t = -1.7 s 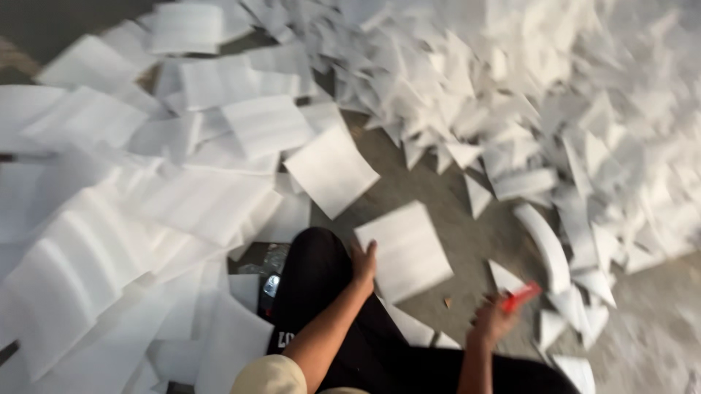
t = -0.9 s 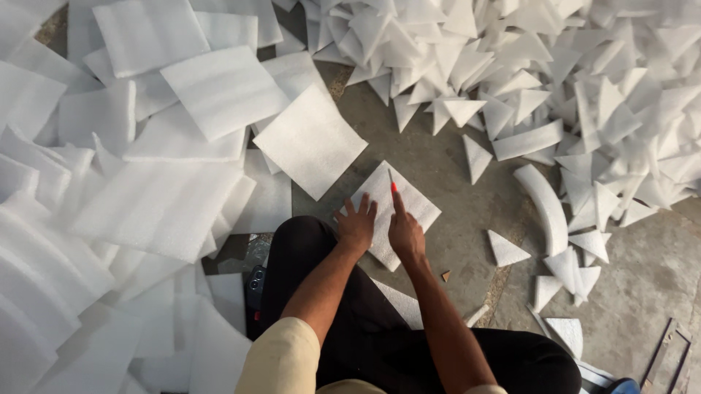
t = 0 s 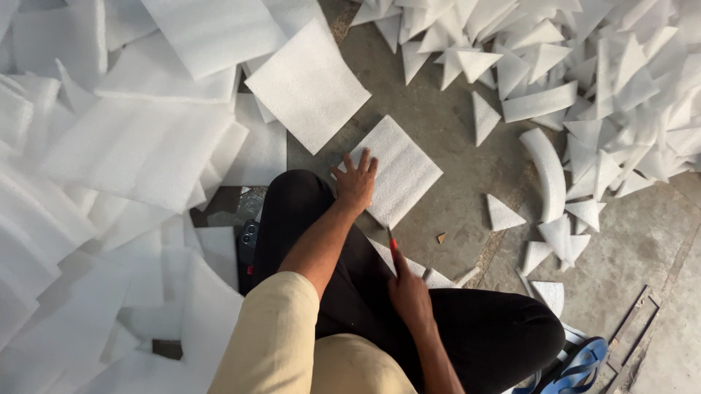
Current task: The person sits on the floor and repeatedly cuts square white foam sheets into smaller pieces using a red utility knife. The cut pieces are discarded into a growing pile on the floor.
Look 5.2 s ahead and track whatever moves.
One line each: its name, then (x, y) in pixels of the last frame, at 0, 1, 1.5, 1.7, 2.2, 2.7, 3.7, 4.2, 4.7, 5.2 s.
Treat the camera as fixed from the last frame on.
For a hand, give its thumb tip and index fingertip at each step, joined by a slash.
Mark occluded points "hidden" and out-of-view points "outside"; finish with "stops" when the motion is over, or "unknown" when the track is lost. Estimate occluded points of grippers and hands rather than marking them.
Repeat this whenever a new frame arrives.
red utility knife: (393, 245) (392, 135) (393, 226) (395, 255) (395, 162) (394, 189) (395, 160) (394, 204) (435, 206) (430, 206)
square white foam sheet: (389, 172) (389, 175) (390, 172) (391, 173) (388, 175) (391, 173) (387, 179) (389, 175) (399, 193) (400, 201)
left hand: (365, 194)/(374, 156) (375, 208)/(374, 157) (377, 206)/(377, 156) (378, 205)/(376, 158) (375, 205)/(374, 156) (377, 204)/(375, 155) (369, 191)/(377, 162) (371, 188)/(378, 160) (369, 193)/(382, 172) (387, 187)/(378, 171)
right hand: (396, 273)/(398, 238) (394, 164)/(398, 133) (396, 257)/(398, 223) (397, 284)/(402, 251) (396, 193)/(402, 162) (397, 222)/(400, 190) (396, 191)/(400, 160) (397, 237)/(398, 202) (428, 226)/(432, 220) (416, 214)/(413, 217)

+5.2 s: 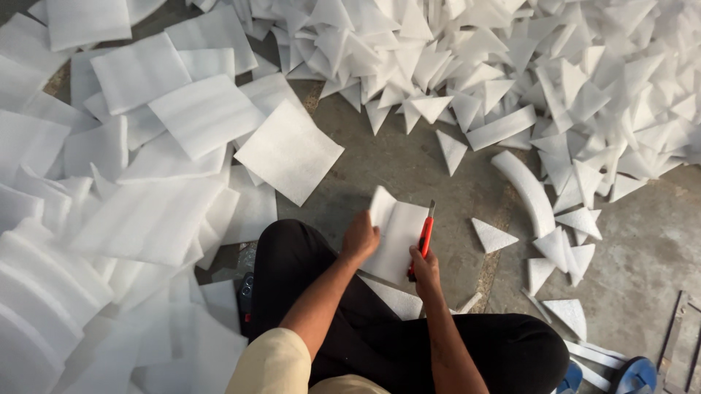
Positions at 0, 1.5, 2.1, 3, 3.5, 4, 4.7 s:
red utility knife: (425, 236) (397, 237) (405, 217) (433, 223) (415, 222) (437, 224) (470, 227)
square white foam sheet: (395, 238) (381, 252) (387, 244) outside hidden hidden hidden
square white foam sheet: (289, 152) (289, 152) (289, 152) (289, 152) (292, 135) (285, 124) (423, 217)
left hand: (380, 226)/(370, 214) (370, 266)/(372, 235) (382, 254)/(387, 223) (400, 14)/outside (318, 190)/(297, 144) (305, 160)/(301, 133) (369, 219)/(376, 199)
right hand: (413, 246)/(412, 250) (378, 262)/(383, 229) (403, 215)/(404, 215) (424, 219)/(418, 224) (405, 206)/(406, 211) unknown

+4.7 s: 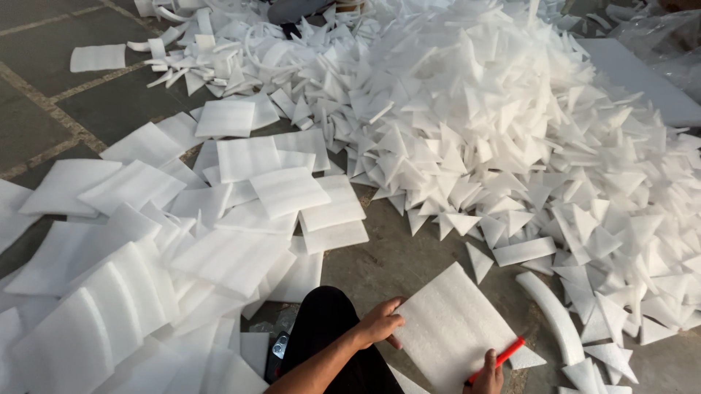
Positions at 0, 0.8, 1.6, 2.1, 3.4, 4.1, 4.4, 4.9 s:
red utility knife: (504, 355) (522, 363) (502, 356) (501, 348) (418, 287) (418, 338) outside (419, 324)
square white foam sheet: (455, 328) (432, 303) (440, 326) (455, 371) (414, 317) (414, 314) (417, 319) (410, 315)
left hand: (403, 319)/(410, 303) (405, 299)/(401, 280) (434, 374)/(441, 343) (436, 330)/(441, 339) (395, 331)/(402, 305) (396, 333)/(402, 304) (399, 335)/(402, 316) (392, 337)/(398, 300)
right hand: (492, 344)/(491, 339) (496, 351)/(504, 351) (482, 349)/(483, 345) (486, 354)/(481, 356) (418, 310)/(423, 286) (422, 361)/(424, 338) outside (421, 350)/(426, 326)

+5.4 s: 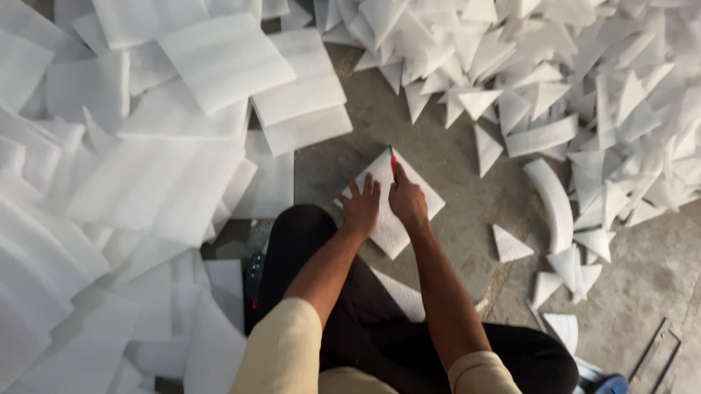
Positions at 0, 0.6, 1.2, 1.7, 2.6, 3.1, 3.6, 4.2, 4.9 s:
red utility knife: (394, 165) (402, 286) (400, 189) (400, 273) (402, 184) (400, 176) (397, 259) (449, 250) (443, 244)
square white foam sheet: (391, 202) (399, 209) (395, 207) (396, 210) (394, 202) (394, 198) (396, 197) (403, 234) (419, 225)
left hand: (371, 212)/(375, 179) (376, 238)/(376, 194) (379, 234)/(378, 187) (379, 234)/(379, 189) (381, 229)/(383, 181) (381, 225)/(382, 179) (383, 221)/(384, 178) (376, 221)/(368, 187) (411, 219)/(407, 206)
right hand: (394, 185)/(399, 162) (404, 314)/(409, 286) (399, 211)/(406, 186) (401, 297)/(404, 267) (399, 209)/(408, 184) (396, 196)/(404, 173) (398, 286)/(405, 258) (426, 250)/(437, 241) (404, 234)/(408, 229)

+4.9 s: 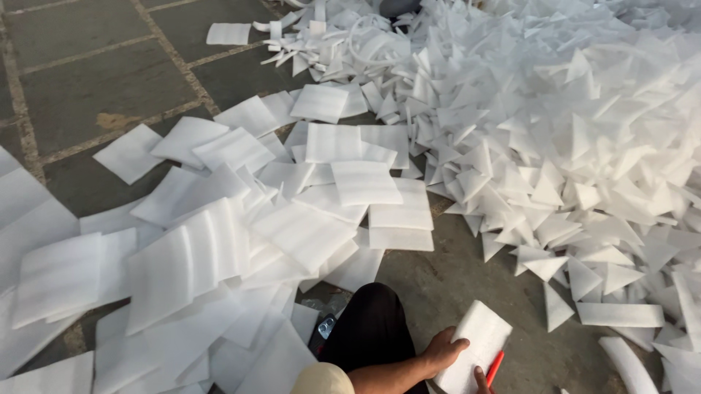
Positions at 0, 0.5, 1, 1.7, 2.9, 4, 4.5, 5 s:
red utility knife: (494, 368) (465, 382) (456, 386) (513, 391) (472, 385) outside outside outside
square white foam sheet: (473, 348) (442, 364) (438, 392) outside hidden hidden hidden hidden
square white foam sheet: (402, 205) (402, 205) (402, 205) (402, 205) (386, 207) (492, 359) (481, 391) (451, 318)
left hand: (467, 343)/(465, 335) (445, 339)/(440, 321) outside/(436, 368) outside/(472, 379) (382, 238)/(385, 213) (454, 348)/(450, 329) (474, 340)/(474, 335) (439, 311)/(405, 288)
right hand: (457, 344)/(462, 346) (449, 385)/(465, 376) outside/(456, 387) outside/(492, 392) (463, 360)/(456, 370) outside outside outside

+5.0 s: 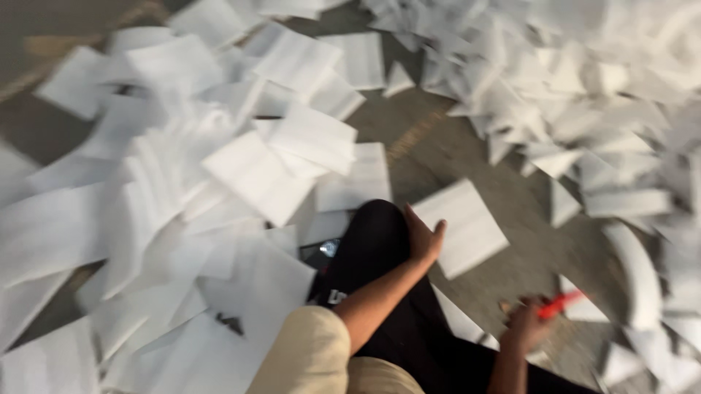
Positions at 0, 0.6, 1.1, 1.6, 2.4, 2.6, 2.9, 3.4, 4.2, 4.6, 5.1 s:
red utility knife: (559, 304) (472, 249) (465, 193) (464, 270) (472, 231) (473, 206) (470, 201) (463, 313) (470, 217) (463, 296) (466, 278)
left hand: (445, 221)/(409, 203) (441, 254)/(447, 217) (441, 243)/(448, 216) (442, 248)/(452, 215) (445, 264)/(455, 219) (444, 263)/(455, 220) (445, 261)/(455, 217) (448, 264)/(456, 222) (450, 265)/(452, 221) (450, 265)/(453, 225) (446, 253)/(454, 227)
right hand: (534, 299)/(540, 297) (467, 272)/(482, 250) (462, 214)/(470, 191) (466, 292)/(469, 271) (469, 254)/(479, 233) (471, 228)/(479, 208) (469, 220)/(475, 202) (464, 337)/(470, 311) (469, 235)/(476, 216) (464, 320)/(471, 296) (466, 303)/(476, 279)

